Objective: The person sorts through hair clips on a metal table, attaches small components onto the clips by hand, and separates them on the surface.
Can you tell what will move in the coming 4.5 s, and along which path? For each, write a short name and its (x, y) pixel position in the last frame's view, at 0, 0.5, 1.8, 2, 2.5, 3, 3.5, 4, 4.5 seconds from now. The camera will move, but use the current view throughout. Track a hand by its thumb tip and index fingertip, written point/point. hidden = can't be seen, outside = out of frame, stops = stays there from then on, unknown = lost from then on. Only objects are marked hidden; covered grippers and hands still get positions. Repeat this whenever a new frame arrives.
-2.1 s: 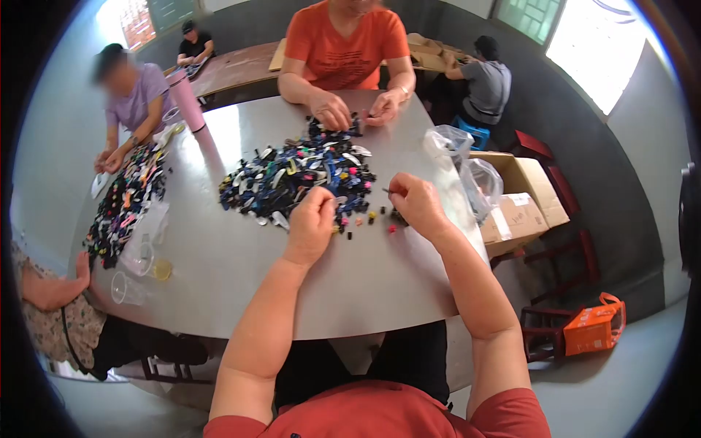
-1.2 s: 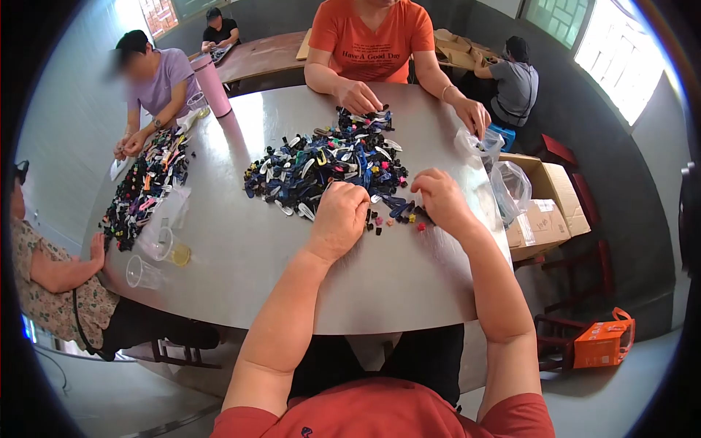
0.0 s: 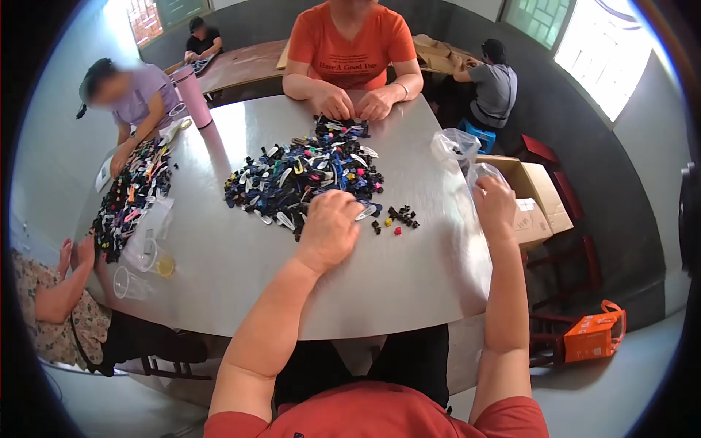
dark snap hair clip: (372, 206) (374, 203) (492, 170) hidden hidden hidden hidden hidden hidden
black snap hair clip: hidden hidden (357, 217) (361, 218) (362, 220) (481, 165) hidden hidden hidden
white snap hair clip: hidden hidden hidden hidden hidden hidden (357, 208) (440, 178) (483, 177)
left hand: (359, 225)/(360, 214) (346, 219)/(342, 215) (355, 216)/(351, 214) (358, 218)/(355, 215) (366, 227)/(361, 223) (348, 208)/(348, 210) (354, 217)/(354, 215) (310, 203)/(303, 206) (278, 221)/(274, 213)
right hand: (480, 187)/(483, 182) (380, 209)/(382, 203) (494, 178)/(494, 174) (496, 185)/(493, 183) (367, 228)/(365, 216) (485, 169)/(487, 159) (394, 218)/(393, 205) (440, 186)/(442, 180) (490, 191)/(491, 188)

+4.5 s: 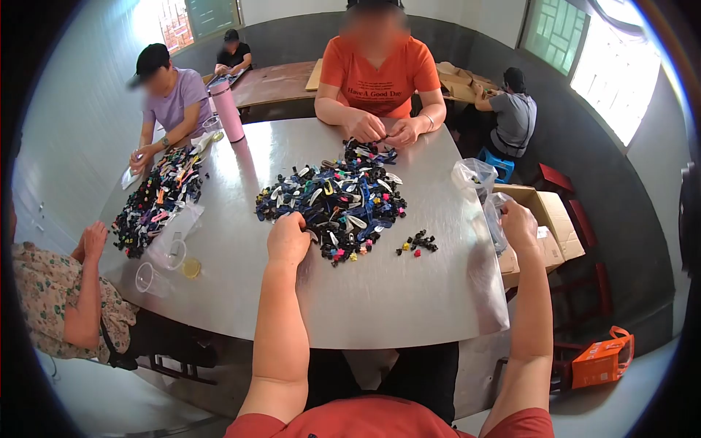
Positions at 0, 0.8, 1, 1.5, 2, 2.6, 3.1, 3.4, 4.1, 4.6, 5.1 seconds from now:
blue snap hair clip: hidden hidden hidden (331, 228) (384, 230) (416, 229) (492, 195) hidden hidden hidden hidden
black snap hair clip: hidden hidden hidden hidden hidden hidden hidden hidden (403, 251) (469, 214) (501, 213)
left hand: (307, 237)/(303, 229) (311, 235)/(303, 229) (310, 235)/(304, 230) (321, 231)/(313, 232) (352, 231)/(353, 227) (350, 248)/(348, 230) (386, 250)/(381, 247) (381, 247)/(376, 247) (390, 251)/(390, 248) (388, 247)/(389, 245) (386, 244)/(388, 241)
right hand: (504, 218)/(505, 215) (500, 222)/(504, 221) (498, 222)/(506, 221) (415, 240)/(421, 235) (386, 241)/(384, 230) (418, 229)/(417, 225) (492, 201)/(493, 200) (472, 212)/(473, 211) (423, 243)/(421, 242) (474, 217)/(475, 219) (502, 216)/(504, 217)

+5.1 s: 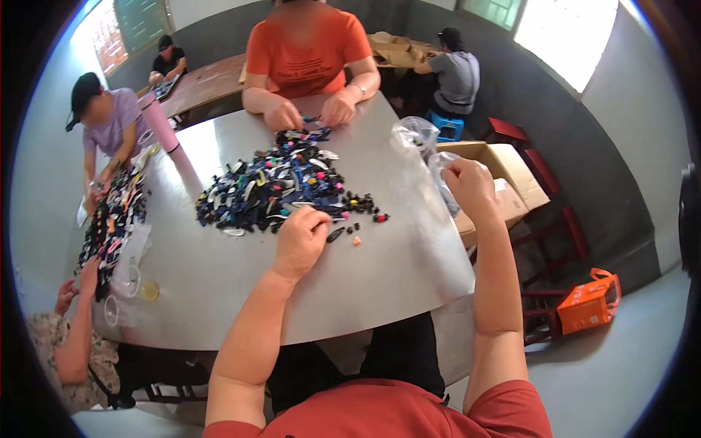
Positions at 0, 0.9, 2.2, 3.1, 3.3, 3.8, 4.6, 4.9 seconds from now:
cluster of small claw clips: (363, 207) (363, 207) (363, 207) (358, 176) (354, 161) (361, 162) stops
black teardrop hair clip: (335, 234) (335, 234) (427, 177) hidden hidden hidden hidden hidden
left hand: (324, 225)/(326, 221) (312, 217)/(304, 201) unknown
right hand: (448, 174)/(451, 175) (459, 171)/(461, 170) (426, 180)/(429, 171) (354, 169)/(359, 162) (343, 148)/(351, 144) (307, 170)/(303, 163) (330, 225)/(319, 222) (352, 207)/(347, 198)

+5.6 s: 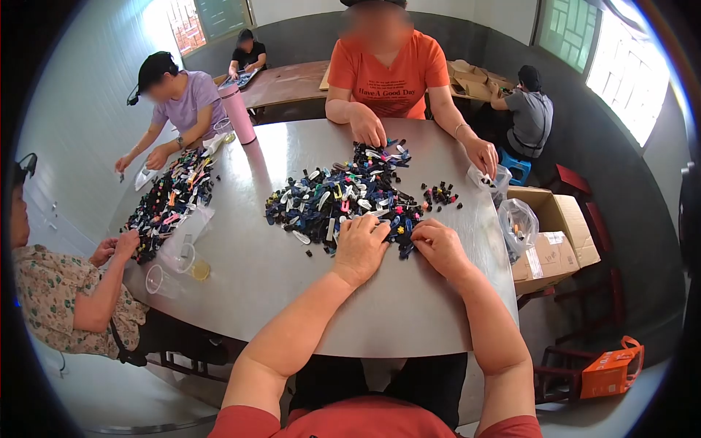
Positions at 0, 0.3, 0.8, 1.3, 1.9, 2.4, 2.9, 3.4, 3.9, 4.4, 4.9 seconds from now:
left hand: (385, 244)/(386, 230) (400, 253)/(400, 233) (405, 249)/(394, 231) (396, 252)/(386, 232) (384, 238)/(368, 211) (371, 231)/(342, 197) (373, 231)/(328, 194) (366, 226)/(332, 188) (346, 219)/(335, 208) (344, 208)/(330, 205) (350, 206)/(336, 196)
right hand: (418, 242)/(415, 238) (421, 228)/(420, 224) (397, 148)/(403, 140) (386, 181)/(383, 175) (412, 213)/(408, 201) (375, 194)/(373, 187) (353, 172)/(355, 166) (353, 214)/(340, 202) (376, 240)/(382, 211) (361, 211)/(372, 186) (348, 229)/(348, 205)

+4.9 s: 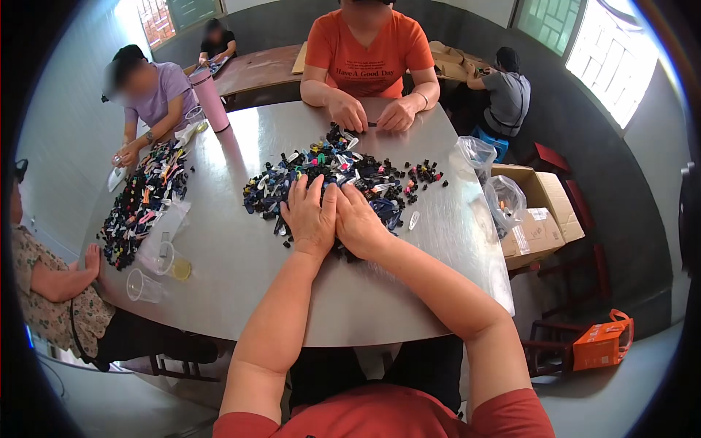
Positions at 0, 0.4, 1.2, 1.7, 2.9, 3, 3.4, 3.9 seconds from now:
pale snap hair clip: hidden hidden hidden hidden (427, 208) (424, 207) (423, 220) (506, 188)
left hand: (335, 188)/(318, 178) (375, 225)/(350, 190) (346, 204)/(321, 178) (387, 241)/(386, 216) (384, 245)/(375, 207) (398, 250)/(387, 212) (404, 250)/(397, 214) (385, 252)/(381, 220)
right hand: (334, 212)/(332, 187) (368, 187)/(375, 176) (372, 189)/(372, 178) (413, 214)/(405, 201) (431, 213)/(433, 210) (430, 214)/(434, 211) (425, 218)/(423, 217) (511, 186)/(511, 188)

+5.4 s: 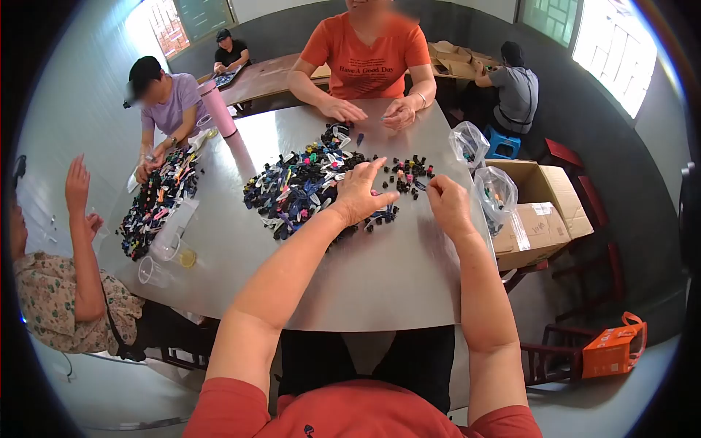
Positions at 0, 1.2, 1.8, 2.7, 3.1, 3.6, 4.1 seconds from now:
white snap hair clip: hidden hidden hidden (362, 197) (373, 212) (386, 230) (359, 208)
dark snap hair clip: hidden hidden (383, 216) (383, 216) (395, 212) (477, 172) hidden
left hand: (387, 189)/(383, 163) (370, 194)/(368, 191) (370, 211)/(370, 213) (359, 201)/(358, 200) (374, 241)/(377, 239) (378, 232)/(378, 231) (357, 212)/(359, 209)
right hand: (430, 187)/(432, 186) (412, 202)/(409, 196) (409, 208)/(401, 200) (399, 208)/(395, 201) (404, 213)/(404, 208) (480, 176)/(481, 172) (392, 220)/(390, 212)

